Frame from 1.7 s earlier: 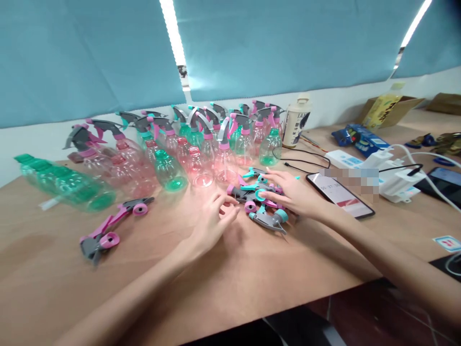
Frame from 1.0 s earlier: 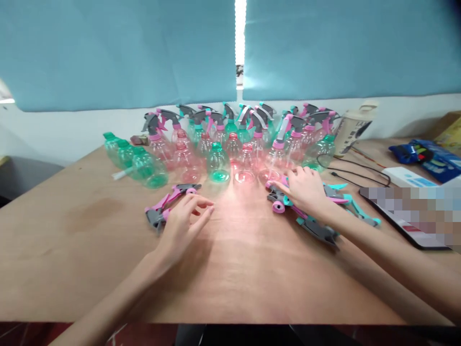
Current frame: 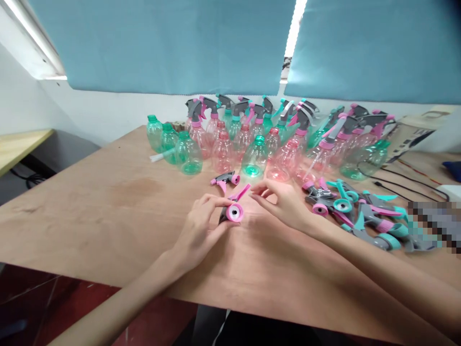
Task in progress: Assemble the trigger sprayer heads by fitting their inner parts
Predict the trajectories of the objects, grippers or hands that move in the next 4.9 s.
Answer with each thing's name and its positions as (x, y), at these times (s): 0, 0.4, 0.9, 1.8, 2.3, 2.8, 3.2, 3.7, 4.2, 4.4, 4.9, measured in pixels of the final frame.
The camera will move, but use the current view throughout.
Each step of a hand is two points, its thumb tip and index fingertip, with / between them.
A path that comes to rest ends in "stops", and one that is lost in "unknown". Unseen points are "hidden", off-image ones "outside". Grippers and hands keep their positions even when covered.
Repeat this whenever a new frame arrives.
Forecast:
pink and grey trigger sprayer head: (232, 210) (272, 207) (278, 209) (287, 219) (285, 218) (286, 220) (281, 212) (275, 205) (272, 201) (274, 203) (287, 218)
small white gasket disc: (235, 212) (277, 208) (284, 209) (295, 220) (296, 219) (297, 218) (297, 217) (296, 219) (296, 226) (295, 225) (310, 213)
left hand: (232, 219)/(234, 207) (282, 215)/(280, 205) (286, 216)/(285, 209) (294, 228)/(295, 217) (289, 227)/(296, 217) (288, 229)/(294, 218) (287, 221)/(289, 213) (283, 214)/(281, 206) (281, 211)/(277, 202) (282, 213)/(278, 204) (293, 227)/(294, 218)
right hand: (256, 196)/(253, 195) (294, 212)/(288, 209) (291, 228)/(283, 209) (295, 230)/(296, 224) (302, 221)/(292, 222) (305, 222)/(291, 223) (313, 218)/(298, 224) (308, 218)/(302, 220) (297, 229)/(296, 221) (296, 231)/(298, 224) (314, 215)/(307, 216)

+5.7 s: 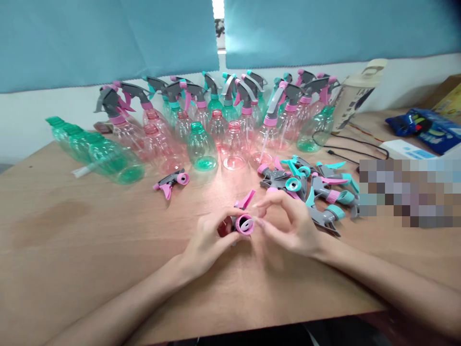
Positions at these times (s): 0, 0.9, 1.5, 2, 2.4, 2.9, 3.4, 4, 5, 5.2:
pink and grey trigger sprayer head: (242, 222) (240, 222) (241, 222) (240, 223) (239, 219) (239, 219) (238, 213) (238, 212) (323, 179) (332, 182)
small white gasket disc: (246, 226) (244, 224) (245, 223) (246, 224) (243, 220) (241, 218) (239, 215) hidden hidden hidden
left hand: (242, 234)/(247, 219) (241, 231)/(246, 218) (241, 230)/(247, 219) (243, 230)/(248, 218) (241, 228)/(246, 217) (241, 229)/(246, 220) (243, 224)/(244, 211) (241, 224)/(243, 213) (313, 182)/(323, 169) (314, 192)/(310, 168)
right hand: (258, 222)/(257, 210) (256, 228)/(247, 210) (255, 226)/(245, 207) (249, 225)/(240, 204) (251, 222)/(242, 204) (246, 220)/(242, 214) (253, 222)/(246, 212) (248, 219)/(245, 222) (365, 229)/(359, 226) (375, 212)/(369, 204)

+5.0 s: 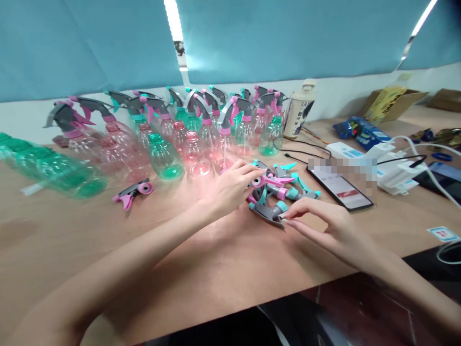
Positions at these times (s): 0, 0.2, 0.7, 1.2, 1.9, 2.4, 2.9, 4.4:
pink and grey trigger sprayer head: (133, 192) (133, 192) (133, 192) (134, 193) (161, 221) (195, 212) (220, 204) (217, 205)
small white gasket disc: hidden hidden hidden hidden hidden (199, 204) (218, 200) (216, 203)
left hand: (259, 185)/(267, 173) (263, 194)/(261, 173) (271, 223)/(268, 195) (151, 201)/(154, 192) (154, 223)/(160, 221) (197, 214)/(198, 205) (220, 207)/(216, 195) (213, 204)/(219, 190)
right hand: (292, 222)/(288, 220) (301, 207)/(299, 201) (261, 197)/(261, 174) (248, 195)/(248, 175) (223, 216)/(228, 199) (220, 207)/(226, 193) (226, 182)/(225, 184) (214, 219)/(214, 200)

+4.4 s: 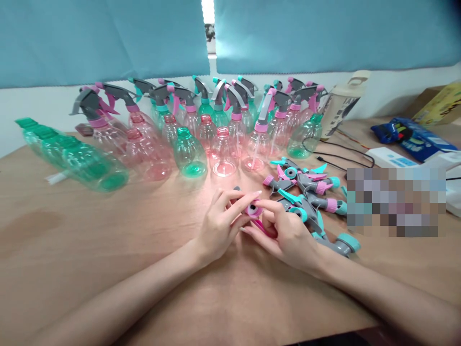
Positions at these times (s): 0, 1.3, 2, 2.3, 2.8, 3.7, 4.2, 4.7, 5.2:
pink and grey trigger sprayer head: (254, 211) (259, 210) (244, 199) (227, 202) (220, 213) (221, 213) (219, 213) (220, 214) (216, 217)
small white gasket disc: (252, 209) hidden (255, 203) (254, 205) (250, 207) (219, 206) (221, 204) (221, 205) (217, 205)
left hand: (250, 211)/(261, 195) (258, 214)/(261, 194) (245, 201)/(244, 187) (228, 202)/(226, 186) (225, 213)/(225, 196) (226, 212)/(224, 202) (226, 212)/(224, 201) (227, 212)/(225, 202) (223, 208)/(225, 197)
right hand: (251, 228)/(253, 206) (256, 218)/(258, 208) (274, 191)/(274, 191) (260, 205)/(258, 200) (250, 213)/(254, 209) (214, 202)/(221, 205) (227, 191)/(221, 191) (230, 202)/(214, 194) (230, 200)/(206, 186)

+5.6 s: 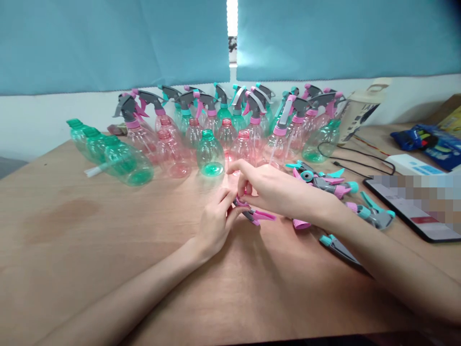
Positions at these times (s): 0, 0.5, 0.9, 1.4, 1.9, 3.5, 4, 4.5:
pink and grey trigger sprayer head: (246, 210) (246, 209) (245, 205) (244, 200) (234, 196) (354, 195) (338, 193) (342, 201)
small white gasket disc: (242, 200) (243, 201) (242, 199) (242, 197) hidden (349, 193) (335, 188) (340, 199)
left hand: (247, 205)/(245, 201) (248, 208)/(247, 193) (241, 204)/(243, 188) (246, 205)/(243, 191) (235, 200)/(237, 190) (328, 176)/(304, 179) (316, 198)/(310, 186) (311, 202)/(307, 189)
right hand: (248, 197)/(228, 179) (253, 198)/(236, 185) (246, 196)/(234, 186) (251, 194)/(240, 192) (238, 190)/(235, 193) (337, 134)/(329, 123) (296, 170)/(293, 167) (291, 175)/(293, 176)

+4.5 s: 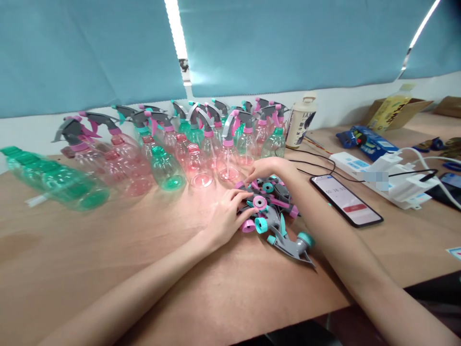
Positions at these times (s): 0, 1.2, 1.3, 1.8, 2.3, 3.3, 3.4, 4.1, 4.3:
pink and grey trigger sprayer head: hidden (215, 201) (207, 206) (202, 217) (198, 213) (188, 212) (188, 212) (190, 211) (195, 213)
left hand: (257, 210)/(255, 197) (216, 209)/(214, 195) (208, 212)/(209, 202) (202, 222)/(208, 210) (203, 220)/(200, 208) (201, 215)/(195, 210) (201, 215)/(195, 209) (201, 218)/(198, 208) (202, 219)/(199, 210)
right hand: (246, 185)/(251, 184) (228, 198)/(219, 184) (223, 204)/(213, 188) (211, 217)/(206, 207) (200, 221)/(203, 212) (192, 239)/(200, 232) (190, 241)/(197, 233) (197, 229)/(194, 217) (197, 230)/(196, 215)

